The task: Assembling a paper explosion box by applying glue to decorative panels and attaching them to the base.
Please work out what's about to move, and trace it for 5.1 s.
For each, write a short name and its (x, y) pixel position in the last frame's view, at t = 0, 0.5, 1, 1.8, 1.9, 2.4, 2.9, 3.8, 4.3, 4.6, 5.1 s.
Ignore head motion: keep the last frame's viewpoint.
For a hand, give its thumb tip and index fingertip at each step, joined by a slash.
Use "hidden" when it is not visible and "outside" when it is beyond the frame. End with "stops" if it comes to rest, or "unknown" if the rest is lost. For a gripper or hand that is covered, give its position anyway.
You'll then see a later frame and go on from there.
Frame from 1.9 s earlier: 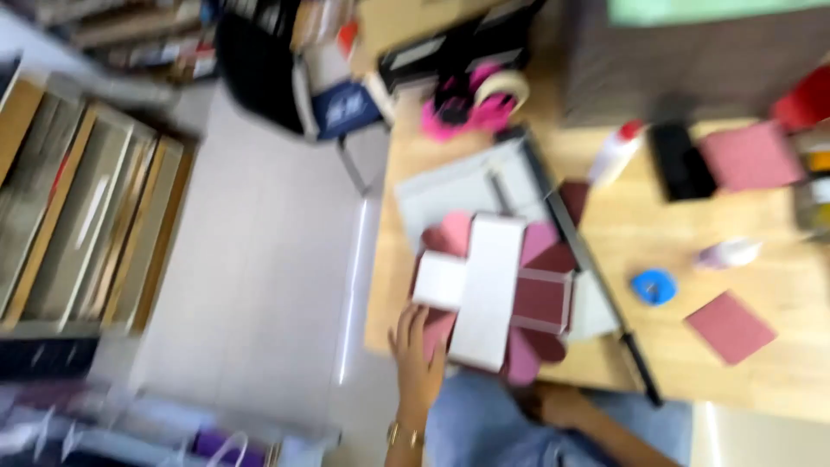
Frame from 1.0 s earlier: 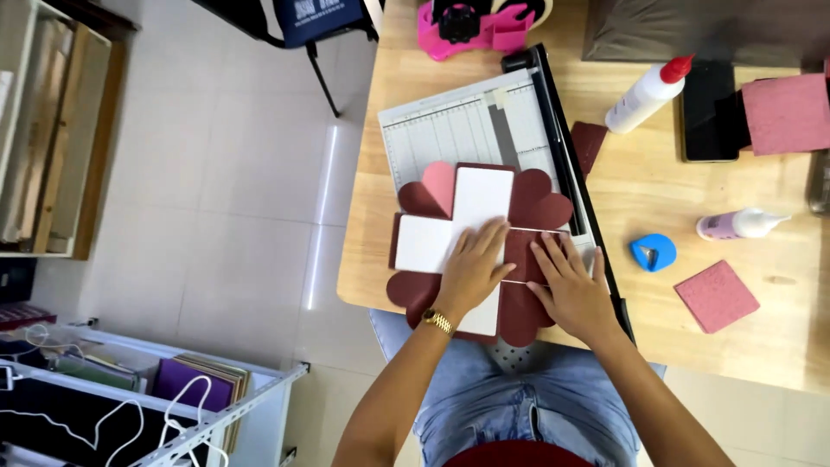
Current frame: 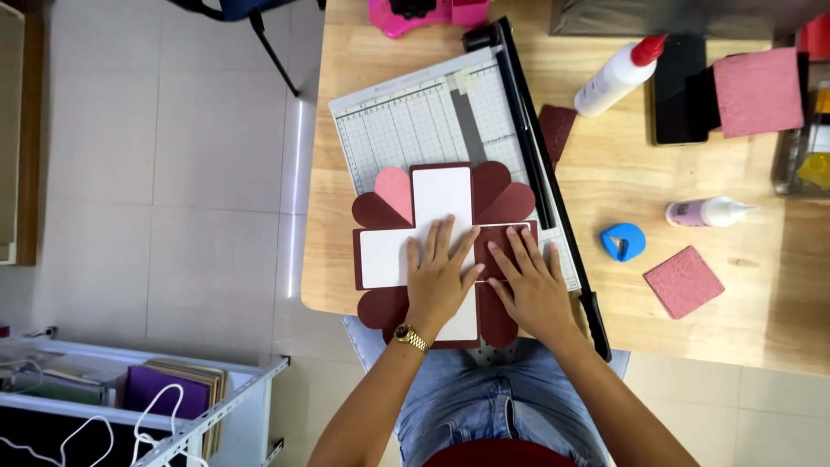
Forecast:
maroon and pink paper explosion box base: (444, 256) (446, 255) (444, 264) (447, 274) (447, 278) (442, 282) (448, 245) (455, 257) stops
embossed pink paper panel: (683, 282) (683, 282) (683, 282) (683, 282) (683, 282) (683, 282) (685, 281) (656, 317) (610, 309) (557, 312) (556, 323)
tacky glue bottle with lilac label: (705, 211) (705, 211) (705, 211) (705, 211) (705, 211) (705, 211) (705, 211) (705, 211) (705, 211) (705, 211) (732, 195)
left hand: (482, 264)/(477, 227) (487, 276)/(484, 230) (500, 281)/(473, 224) (503, 290)/(487, 222) (505, 288)/(491, 220) (464, 245)/(467, 242) (415, 227)/(401, 209) (650, 323)/(656, 292) (657, 375)/(603, 257) (511, 307)/(627, 282) (495, 320)/(631, 292)
right hand: (490, 278)/(488, 241) (561, 276)/(563, 251) (525, 246)/(527, 246) (514, 263)/(521, 257) (514, 261)/(525, 268) (533, 276)/(539, 270) (702, 306)/(748, 290) (646, 371)/(741, 329) (639, 357)/(637, 361) (731, 275)/(763, 267) (700, 214)/(720, 202)

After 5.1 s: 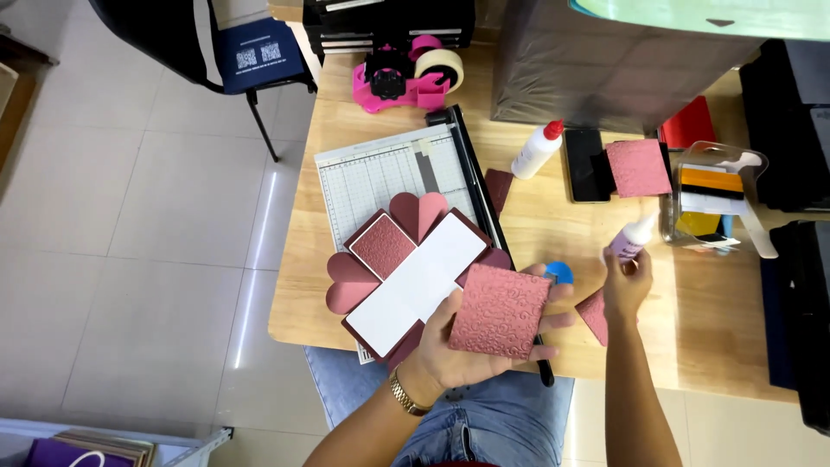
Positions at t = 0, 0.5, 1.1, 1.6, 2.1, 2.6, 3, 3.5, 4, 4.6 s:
embossed pink paper panel: (499, 313) (520, 336) (539, 365) (543, 379) (533, 356) (528, 359) (524, 383) (516, 391) stops
tacky glue bottle with lilac label: (632, 239) (774, 285) (713, 391) (715, 402) (744, 377) (701, 409) (665, 397) stops
left hand: (450, 291)/(547, 273) (483, 322)/(541, 277) (506, 342)/(559, 303) (514, 365)/(567, 312) (499, 329)/(547, 298) (497, 333)/(542, 299) (499, 365)/(551, 314) (492, 374)/(551, 323) stops
right hand: (610, 251)/(623, 243) (825, 317)/(788, 258) (722, 437)/(731, 352) (728, 439)/(735, 377) (813, 430)/(820, 390) (639, 381)/(676, 346) (659, 429)/(683, 352) (659, 432)/(686, 358) (655, 433)/(684, 362) (649, 425)/(680, 362)

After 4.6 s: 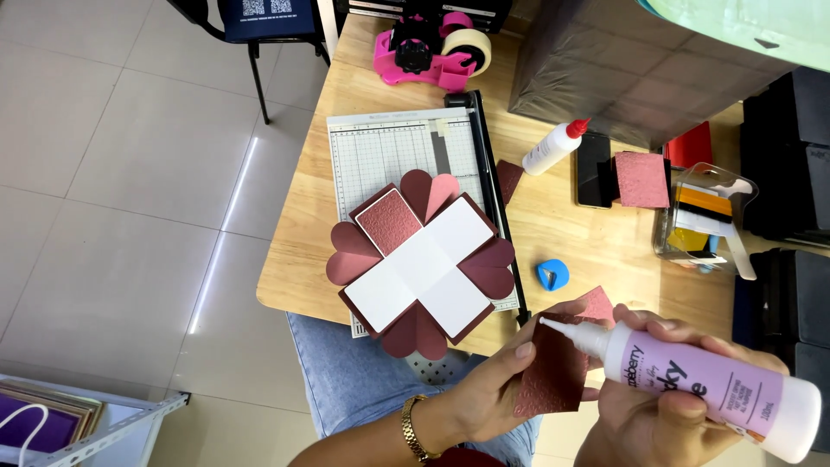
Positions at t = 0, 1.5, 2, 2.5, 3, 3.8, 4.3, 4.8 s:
embossed pink paper panel: (554, 365) (556, 367) (558, 369) (546, 357) (543, 355) (542, 344) (538, 337) (544, 334)
tacky glue bottle with lilac label: (694, 383) (729, 389) (735, 389) (736, 410) (731, 429) (728, 454) (707, 454) (693, 449)
left hand: (533, 348)/(582, 308) (531, 355)/(583, 311) (533, 358)/(585, 310) (516, 345)/(569, 295) (511, 344)/(564, 295) (507, 335)/(560, 280) (503, 330)/(552, 269) (511, 329)/(555, 267)
right hand: (688, 404)/(715, 350) (720, 405)/(747, 361) (717, 400)/(762, 362) (731, 435)/(759, 382) (719, 441)/(747, 388) outside/(749, 418) outside/(713, 414) (691, 464)/(717, 406)

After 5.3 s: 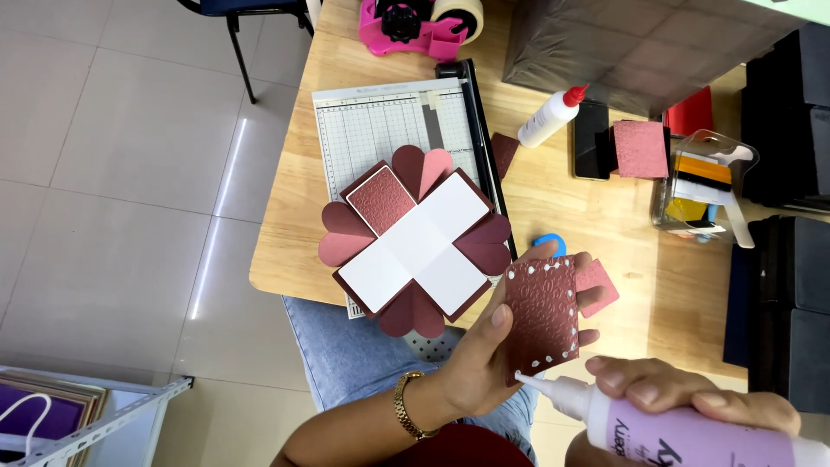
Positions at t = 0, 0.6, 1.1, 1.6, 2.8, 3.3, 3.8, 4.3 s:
embossed pink paper panel: (542, 318) (543, 321) (555, 336) (561, 347) (551, 333) (544, 324) (540, 328) (537, 326)
tacky glue bottle with lilac label: (674, 432) (679, 400) (701, 389) (723, 372) (708, 381) (672, 407) (680, 362) (682, 364)
left hand: (507, 313)/(555, 250) (509, 317)/(556, 257) (519, 328)/(574, 272) (532, 343)/(585, 286) (517, 328)/(565, 267) (507, 317)/(555, 259) stops
right hand: (658, 457)/(707, 401) (685, 438)/(700, 362) (699, 420)/(715, 345) (731, 405)/(751, 335) (700, 399)/(736, 353) (665, 436)/(684, 367) (680, 388)/(704, 335) (682, 384)/(708, 334)

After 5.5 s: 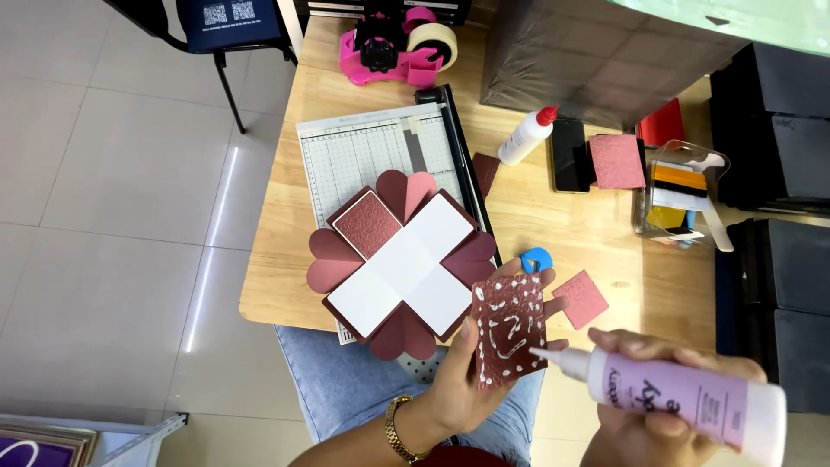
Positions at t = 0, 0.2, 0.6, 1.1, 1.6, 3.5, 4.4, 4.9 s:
embossed pink paper panel: (510, 330) (505, 326) (506, 326) (442, 306) (371, 295) (542, 291) (601, 261) (577, 269)
tacky glue bottle with lilac label: (672, 392) (647, 385) (621, 402) (667, 282) (588, 271) (603, 253) stops
left hand: (472, 319)/(519, 266) (466, 317)/(512, 263) (468, 317)/(510, 265) (403, 290)/(448, 255) (331, 287)/(364, 252) (179, 336)/(184, 318) (343, 279)/(335, 268) (336, 352)/(327, 331)
right hand: (668, 415)/(688, 355) (642, 413)/(665, 354) (633, 437)/(640, 364) (666, 269)/(661, 266) (595, 259)/(593, 263) (579, 331)/(507, 270) (632, 308)/(562, 238) (572, 286)/(571, 247)

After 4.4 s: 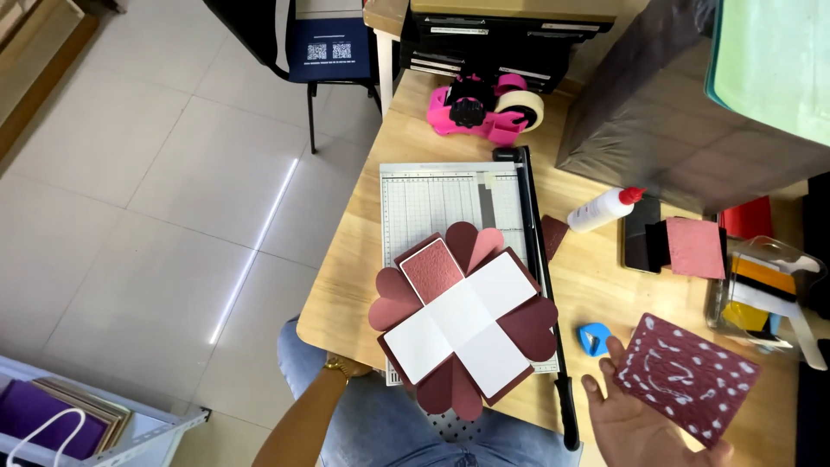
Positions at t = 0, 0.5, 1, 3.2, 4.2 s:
maroon and pink paper explosion box base: (462, 315) (462, 315) (462, 315) (462, 315) (444, 330)
embossed pink paper panel: (686, 377) (651, 374) (563, 412) (542, 442) (578, 411)
left hand: (391, 323)/(384, 309) (375, 398)/(368, 374) outside/(551, 331) unknown
right hand: (721, 441)/(641, 342) (644, 392)/(645, 348) (529, 464)/(603, 393) outside/(544, 422) (570, 462)/(589, 402)

